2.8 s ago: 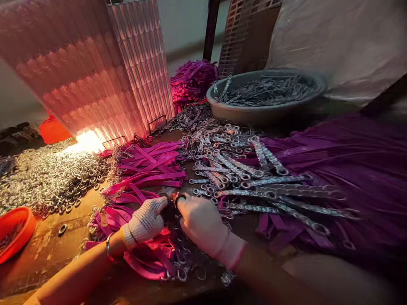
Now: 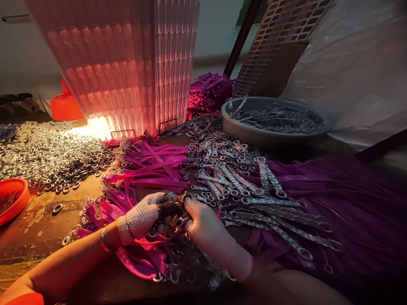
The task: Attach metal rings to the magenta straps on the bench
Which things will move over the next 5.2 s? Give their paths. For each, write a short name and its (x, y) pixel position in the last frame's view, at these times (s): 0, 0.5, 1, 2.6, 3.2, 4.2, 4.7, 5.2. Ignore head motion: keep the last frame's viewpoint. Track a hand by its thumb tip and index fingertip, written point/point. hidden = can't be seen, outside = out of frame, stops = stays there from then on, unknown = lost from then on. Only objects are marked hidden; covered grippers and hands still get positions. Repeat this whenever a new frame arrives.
handful of metal rings: hidden hidden hidden hidden (155, 205) (148, 217) (148, 225) (152, 217)
magenta strap: hidden hidden (164, 170) (161, 211) (169, 213) hidden hidden hidden
short silver patterned strap: (181, 212) (192, 202) (202, 201) (190, 223) (201, 216) hidden hidden hidden
short silver patterned strap: hidden hidden hidden hidden (217, 175) (180, 204) (174, 211) (175, 205)
left hand: (182, 205)/(176, 213) (187, 190)/(188, 192) (185, 188)/(183, 191) (147, 202)/(157, 204) (165, 188)/(175, 194) (167, 196)/(171, 203) (174, 204)/(171, 211) (171, 194)/(169, 202)
right hand: (186, 217)/(173, 208) (199, 209)/(189, 206) (199, 204)/(182, 191) (187, 225)/(189, 225) (223, 169)/(220, 170) (173, 204)/(168, 192) (183, 217)/(164, 203) (182, 214)/(175, 212)

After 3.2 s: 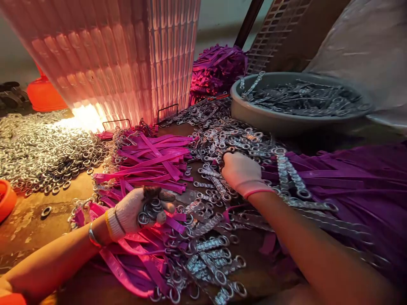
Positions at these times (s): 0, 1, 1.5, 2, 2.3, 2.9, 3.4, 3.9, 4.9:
handful of metal rings: (150, 212) (141, 229) (141, 238) (145, 228) (146, 204) (142, 206) (139, 208) hidden hidden
magenta strap: hidden hidden hidden hidden hidden (155, 146) (128, 179) (127, 181) (139, 208)
short silver patterned strap: (223, 169) (179, 210) (172, 219) (173, 210) (181, 201) (187, 192) (173, 197) (166, 208) (189, 217)
left hand: (162, 191)/(173, 197) (163, 204)/(168, 210) (172, 213)/(168, 220) (169, 200)/(166, 208) (166, 178)/(166, 186) (179, 155)/(184, 153) (166, 184)/(159, 195) (164, 212)/(159, 216) (100, 199)/(108, 188)
right hand: (230, 163)/(226, 163) (171, 210)/(164, 195) (183, 225)/(160, 208) (182, 220)/(174, 217) (189, 203)/(183, 204) (196, 199)/(188, 198) (185, 204)/(175, 200) (177, 212)/(168, 207) (194, 209)/(193, 207)

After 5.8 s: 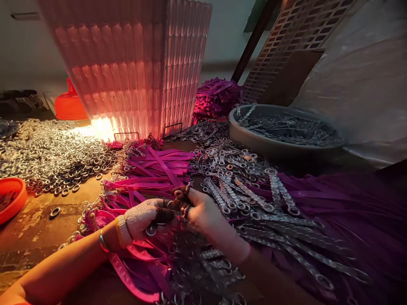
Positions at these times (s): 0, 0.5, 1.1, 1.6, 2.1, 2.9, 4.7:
magenta strap: hidden hidden hidden hidden (158, 174) (167, 173) (171, 202)
short silver patterned strap: (182, 202) (183, 207) (177, 215) (179, 216) (208, 191) (187, 206) (196, 213)
left hand: (176, 215)/(180, 213) (171, 206)/(172, 211) unknown
right hand: (178, 208)/(168, 196) (182, 212)/(171, 202) (185, 231)/(184, 232) (179, 222)/(173, 223) (206, 193)/(207, 199) (193, 211)/(186, 210) (197, 218)/(191, 213)

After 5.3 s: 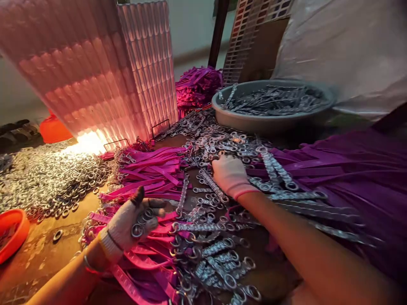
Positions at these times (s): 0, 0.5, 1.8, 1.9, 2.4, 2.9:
handful of metal rings: (142, 223) (146, 235) hidden hidden hidden hidden
magenta strap: hidden hidden hidden (152, 164) (154, 175) (146, 184)
short silver patterned strap: (214, 185) hidden (179, 210) (180, 210) (190, 194) (181, 211)
left hand: (147, 191)/(162, 204) (161, 204)/(163, 219) (180, 158)/(179, 156) (186, 157)/(183, 155) (175, 182)/(175, 189) (174, 209)/(171, 216)

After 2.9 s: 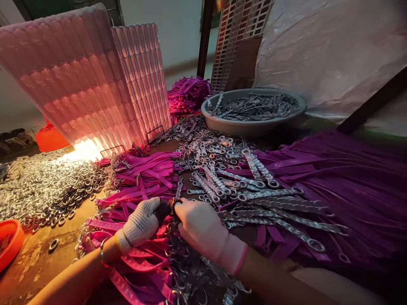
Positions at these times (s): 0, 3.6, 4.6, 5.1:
magenta strap: (142, 188) (137, 213) (136, 214) (140, 218)
short silver patterned strap: (176, 213) (185, 222) (193, 234) (195, 223)
left hand: (169, 211)/(166, 218) (160, 239)/(165, 239) (164, 239)/(167, 245) (167, 250)/(174, 248)
right hand: (184, 217)/(178, 216) (190, 245)/(188, 244) (190, 247)/(179, 245) (184, 228)/(177, 228)

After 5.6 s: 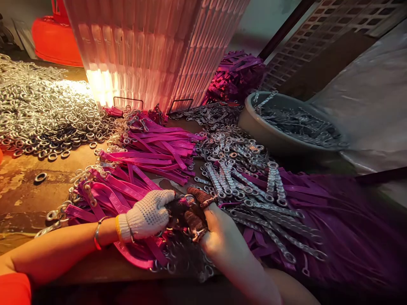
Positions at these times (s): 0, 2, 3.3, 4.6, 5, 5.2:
handful of metal rings: hidden (128, 180) (171, 209) hidden hidden hidden
magenta strap: (146, 180) (161, 188) hidden hidden hidden hidden
short silver patterned strap: hidden (223, 181) (212, 190) (192, 195) (191, 193) (193, 190)
left hand: (175, 211)/(180, 215) (143, 160)/(151, 164) (199, 189)/(192, 179) (183, 134)/(180, 134) (196, 138)/(192, 132) (200, 134)/(194, 130)
right hand: (194, 217)/(183, 191) (227, 182)/(223, 183) (207, 187)/(199, 177) (197, 204)/(190, 203) (197, 201)/(189, 198) (201, 198)/(192, 195)

